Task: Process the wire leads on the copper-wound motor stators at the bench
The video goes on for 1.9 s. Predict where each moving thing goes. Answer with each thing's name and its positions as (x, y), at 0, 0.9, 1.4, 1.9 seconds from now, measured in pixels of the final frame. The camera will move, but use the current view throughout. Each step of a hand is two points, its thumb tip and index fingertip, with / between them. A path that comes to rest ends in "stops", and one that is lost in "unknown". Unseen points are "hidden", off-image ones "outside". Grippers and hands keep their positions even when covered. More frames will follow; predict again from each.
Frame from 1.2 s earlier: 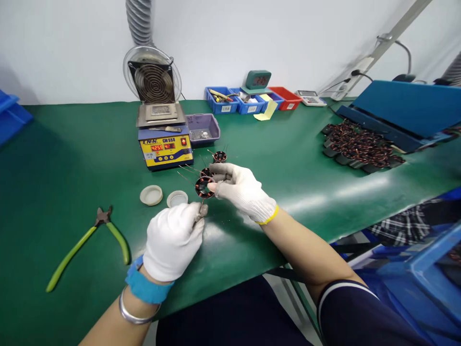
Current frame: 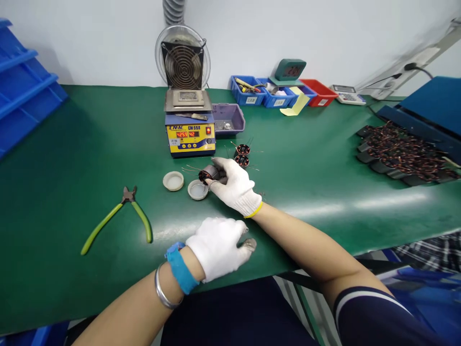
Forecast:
copper-wound motor stator: (210, 175) (197, 70) (184, 57) (185, 36)
left hand: (251, 238)/(237, 240) (252, 247)/(243, 241) (252, 247)/(243, 242) (251, 238)/(239, 237)
right hand: (208, 180)/(211, 159) (192, 76)/(196, 63) (183, 60)/(185, 65) (186, 55)/(177, 38)

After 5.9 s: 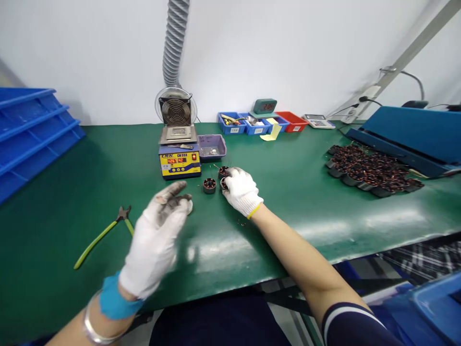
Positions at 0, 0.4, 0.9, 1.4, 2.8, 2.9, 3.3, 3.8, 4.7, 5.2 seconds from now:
copper-wound motor stator: (225, 185) (208, 218) (212, 224) (205, 219) (225, 208) (230, 201) (225, 204) (221, 202) (192, 196) (189, 190)
left hand: (189, 203)/(182, 188) (200, 201)/(210, 210) (204, 211)/(212, 212) (193, 200)/(199, 205) (213, 238)/(196, 252) (189, 206)/(176, 230) (183, 198)/(181, 204) (203, 227)/(197, 242) (236, 251)/(229, 252) (238, 251)/(234, 247)
right hand: (226, 189)/(225, 183) (213, 240)/(214, 213) (212, 205)/(210, 206) (206, 214)/(215, 212) (229, 213)/(216, 194) (233, 207)/(221, 188) (229, 212)/(218, 192) (223, 209)/(213, 188) (193, 198)/(186, 191) (190, 191)/(184, 191)

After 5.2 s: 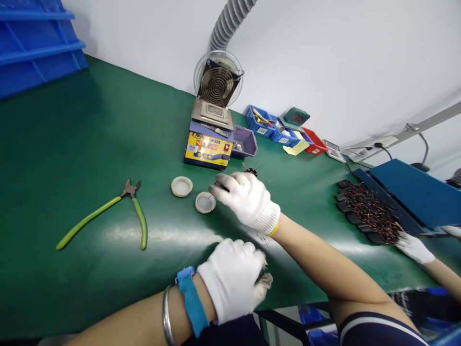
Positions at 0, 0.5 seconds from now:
copper-wound motor stator: (222, 186) (216, 79)
left hand: (268, 274)/(257, 265) (267, 262)/(260, 243)
right hand: (222, 188)/(212, 184) (218, 89)/(214, 88)

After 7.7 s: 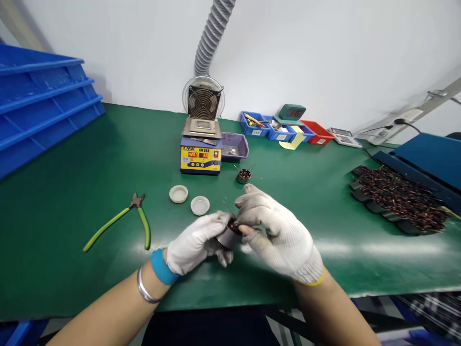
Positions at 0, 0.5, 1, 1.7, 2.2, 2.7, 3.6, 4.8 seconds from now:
copper-wound motor stator: (230, 234) (228, 208) (225, 213) (231, 226) (235, 220) (224, 203) (215, 197) (206, 106)
left hand: (232, 217)/(238, 225) (219, 214)/(219, 195) (230, 219)/(227, 208) (213, 216)/(207, 225) (217, 210)/(202, 223) (253, 296)/(235, 295) (245, 269)/(230, 277) (249, 257)/(239, 251)
right hand: (240, 225)/(235, 228) (226, 222)/(227, 193) (217, 231)/(219, 196) (232, 234)/(218, 210) (236, 231)/(225, 202) (226, 214)/(218, 193) (215, 200)/(207, 192) (199, 107)/(208, 104)

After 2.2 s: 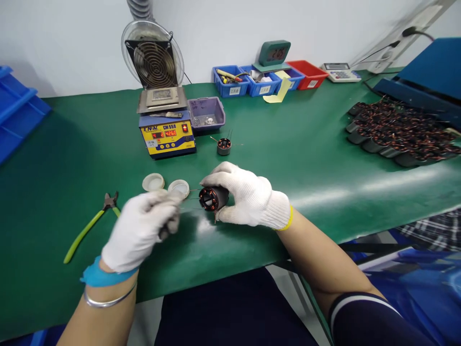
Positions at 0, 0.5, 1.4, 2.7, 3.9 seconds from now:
copper-wound motor stator: (213, 198) (204, 182) (193, 178) (156, 69) hidden
left hand: (181, 194)/(169, 212) (239, 269)/(223, 270) (230, 245)/(218, 254) (233, 232)/(224, 227) unknown
right hand: (218, 209)/(199, 182) (207, 193)/(196, 173) (193, 181)/(184, 175) (147, 73)/(159, 66) unknown

